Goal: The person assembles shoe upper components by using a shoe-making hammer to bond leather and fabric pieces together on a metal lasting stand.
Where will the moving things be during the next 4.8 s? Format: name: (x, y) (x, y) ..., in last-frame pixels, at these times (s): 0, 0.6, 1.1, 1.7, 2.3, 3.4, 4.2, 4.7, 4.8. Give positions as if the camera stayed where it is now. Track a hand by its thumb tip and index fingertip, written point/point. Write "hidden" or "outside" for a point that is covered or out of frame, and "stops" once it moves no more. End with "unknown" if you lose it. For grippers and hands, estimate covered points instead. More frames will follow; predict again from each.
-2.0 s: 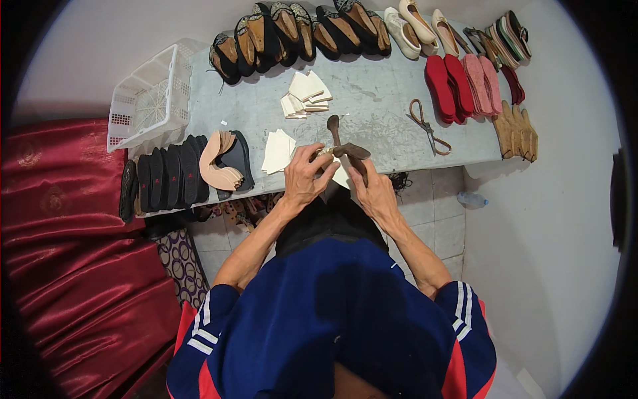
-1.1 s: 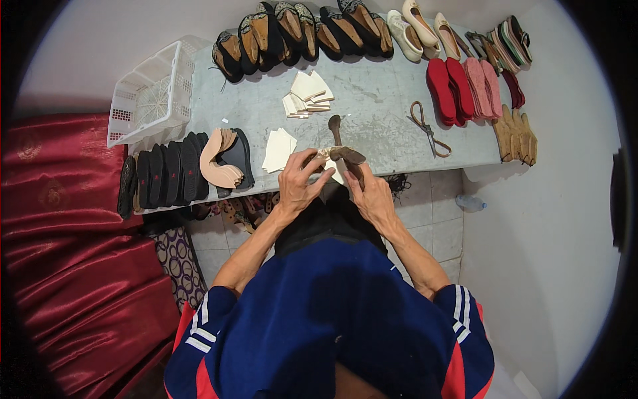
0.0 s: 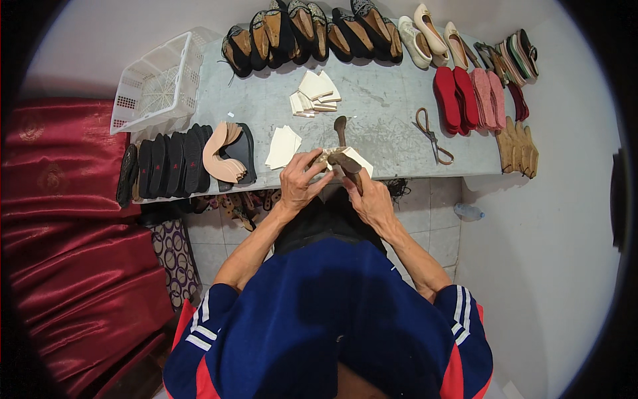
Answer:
shoemaker's hammer with wooden handle: (350, 169) (350, 171) (360, 154) (395, 146) (400, 151) (400, 151) (395, 148) (366, 160) (366, 157)
cream shoe upper piece: (355, 163) (355, 163) (340, 171) (339, 161) (334, 175) (328, 181) (341, 180) stops
left hand: (330, 174)/(325, 164) (330, 173)/(320, 151) (329, 174)/(332, 161) (333, 183)/(331, 170) (329, 164)/(329, 146) (333, 164)/(336, 156) stops
right hand: (345, 182)/(357, 177) (343, 182)/(354, 177) (358, 162)/(363, 160) (394, 153)/(402, 146) (345, 162)/(347, 150) (349, 166)/(344, 159) (389, 153)/(398, 144) (358, 166)/(361, 155) (359, 165)/(363, 156)

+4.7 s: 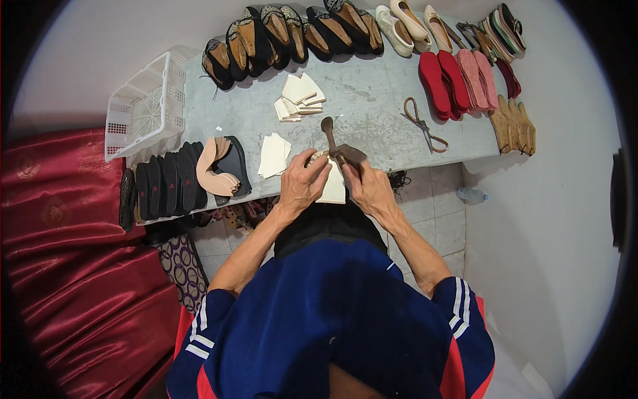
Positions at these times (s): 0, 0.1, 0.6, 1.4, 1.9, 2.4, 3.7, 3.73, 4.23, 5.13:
shoemaker's hammer with wooden handle: (353, 161) (352, 158) (351, 156) (348, 162) (343, 165) (344, 163) (333, 171) (332, 171) (335, 161) (325, 174)
cream shoe upper piece: (333, 184) (333, 184) (334, 180) (333, 182) (331, 182) (332, 181) (330, 181) (330, 180) (331, 176) (335, 161)
left hand: (328, 170)/(324, 159) (329, 170)/(325, 159) (328, 168)/(322, 158) (326, 171)/(322, 162) (324, 173)/(321, 164) (321, 174)/(317, 165) (319, 176)/(315, 169) (320, 175)/(316, 167) (321, 174)/(317, 164) (321, 172)/(302, 151)
right hand: (346, 168)/(348, 155) (347, 166)/(351, 156) (346, 160)/(350, 154) (344, 170)/(348, 155) (341, 170)/(346, 158) (342, 169)/(345, 155) (336, 175)/(339, 157) (336, 175)/(339, 157) (338, 169)/(342, 156) (330, 178)/(339, 167)

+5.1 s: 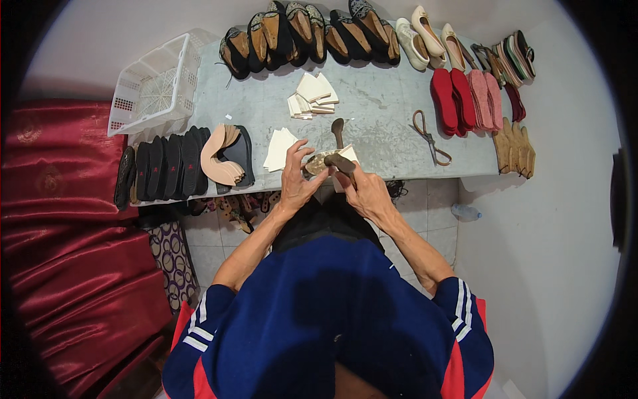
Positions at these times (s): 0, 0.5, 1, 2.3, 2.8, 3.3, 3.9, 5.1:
shoemaker's hammer with wooden handle: (345, 169) (390, 139) (395, 143) (373, 107) (373, 107) (373, 107) (373, 107) (394, 141)
cream shoe upper piece: (345, 162) (334, 158) (309, 99) hidden hidden hidden hidden hidden
stack of cream shoe upper pieces: (313, 96) (313, 96) (313, 96) (217, 109) (249, 90) (295, 88) stops
left hand: (330, 171)/(314, 148) (316, 159)/(313, 148) (294, 99)/(292, 94) (227, 134)/(215, 133) (261, 119)/(250, 108) (300, 118)/(293, 101) (292, 103)/(277, 89) (278, 153)/(270, 144)
right hand: (340, 178)/(349, 167) (385, 148)/(390, 142) (388, 150)/(396, 141) (321, 113)/(322, 91) (305, 109)/(305, 92) (305, 119)/(309, 82) (310, 101)/(314, 90) (383, 133)/(393, 127)

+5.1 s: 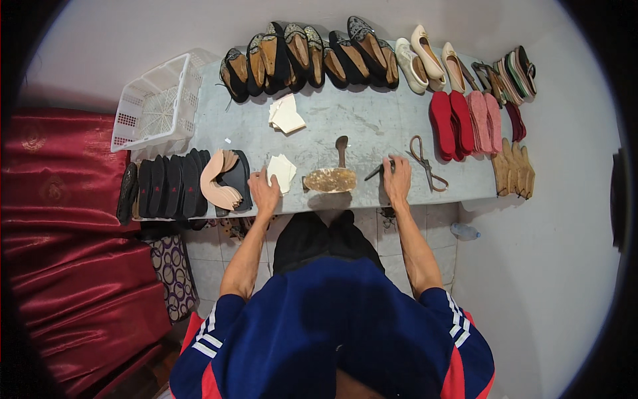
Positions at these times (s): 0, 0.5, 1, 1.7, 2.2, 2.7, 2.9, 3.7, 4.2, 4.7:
shoemaker's hammer with wooden handle: (387, 172) (393, 180) (393, 180) (393, 180) (393, 180) (393, 180) (393, 180) (361, 187) (361, 186) (369, 186)
cream shoe upper piece: (282, 173) (283, 172) (315, 197) (337, 201) (337, 204) (338, 204) (337, 203) (343, 204) (343, 201) (344, 198)
left hand: (276, 178)/(268, 168) (279, 178)/(267, 166) (305, 190)/(303, 157) (330, 183)/(333, 171) (329, 184)/(334, 178) (327, 186)/(334, 178) (328, 188)/(333, 181) (336, 188)/(337, 179) stops
right hand: (379, 159)/(389, 153) (368, 180)/(369, 177) (341, 180)/(340, 170) (342, 183)/(344, 174) (344, 186)/(347, 180) (343, 193)/(345, 183) (362, 185)/(365, 172) (357, 191)/(362, 184) (356, 192)/(364, 182) (364, 188)/(369, 182)

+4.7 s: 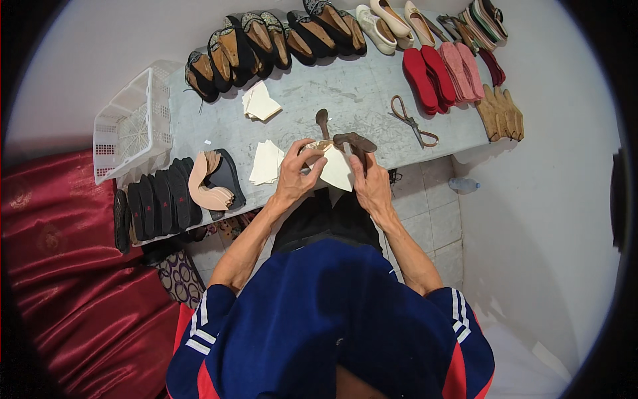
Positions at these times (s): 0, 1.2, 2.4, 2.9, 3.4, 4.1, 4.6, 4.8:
shoemaker's hammer with wooden handle: (359, 152) (386, 132) (366, 151) (366, 149) (363, 151) (356, 153) (356, 153) (349, 155)
cream shoe upper piece: (336, 170) (352, 165) (345, 169) (344, 162) (343, 161) (353, 153) stops
left hand: (324, 162)/(322, 153) (338, 155)/(336, 147) (336, 160)/(333, 151) (334, 159)/(331, 150) (334, 158)/(331, 149) (332, 161)/(328, 152) stops
right hand: (353, 156)/(358, 149) (376, 135)/(376, 138) (358, 156)/(361, 148) (356, 154)/(360, 147) (352, 156)/(357, 148) (346, 161)/(356, 158) stops

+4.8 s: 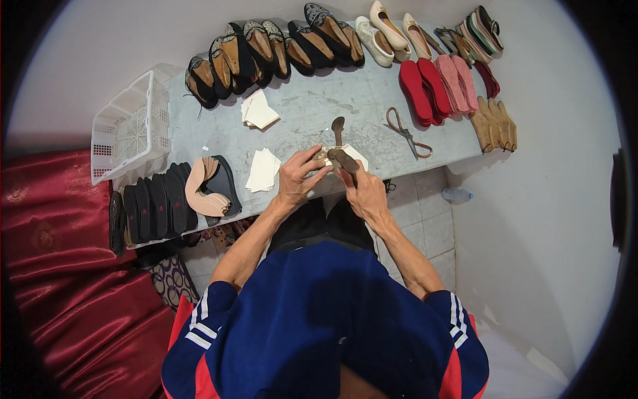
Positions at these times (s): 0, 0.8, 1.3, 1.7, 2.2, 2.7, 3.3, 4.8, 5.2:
shoemaker's hammer with wooden handle: (346, 165) (369, 162) (377, 158) (361, 152) (357, 152) (359, 155) (369, 148) (361, 159) (362, 161)
cream shoe upper piece: (352, 159) (344, 163) (337, 160) (331, 167) (331, 175) (330, 178) (328, 179) (339, 178) (341, 179)
left hand: (327, 169)/(322, 163) (327, 168)/(327, 149) (328, 179)/(327, 168) (327, 172)/(325, 159) (332, 160)/(332, 147) (331, 162)/(332, 154) stops
right hand: (339, 173)/(350, 169) (354, 166)/(361, 164) (354, 165)/(364, 161) (344, 158)/(351, 150) (342, 160)/(348, 150) (345, 159)/(351, 153) (344, 154)/(356, 159) (358, 158)/(358, 152) (355, 163)/(357, 156)

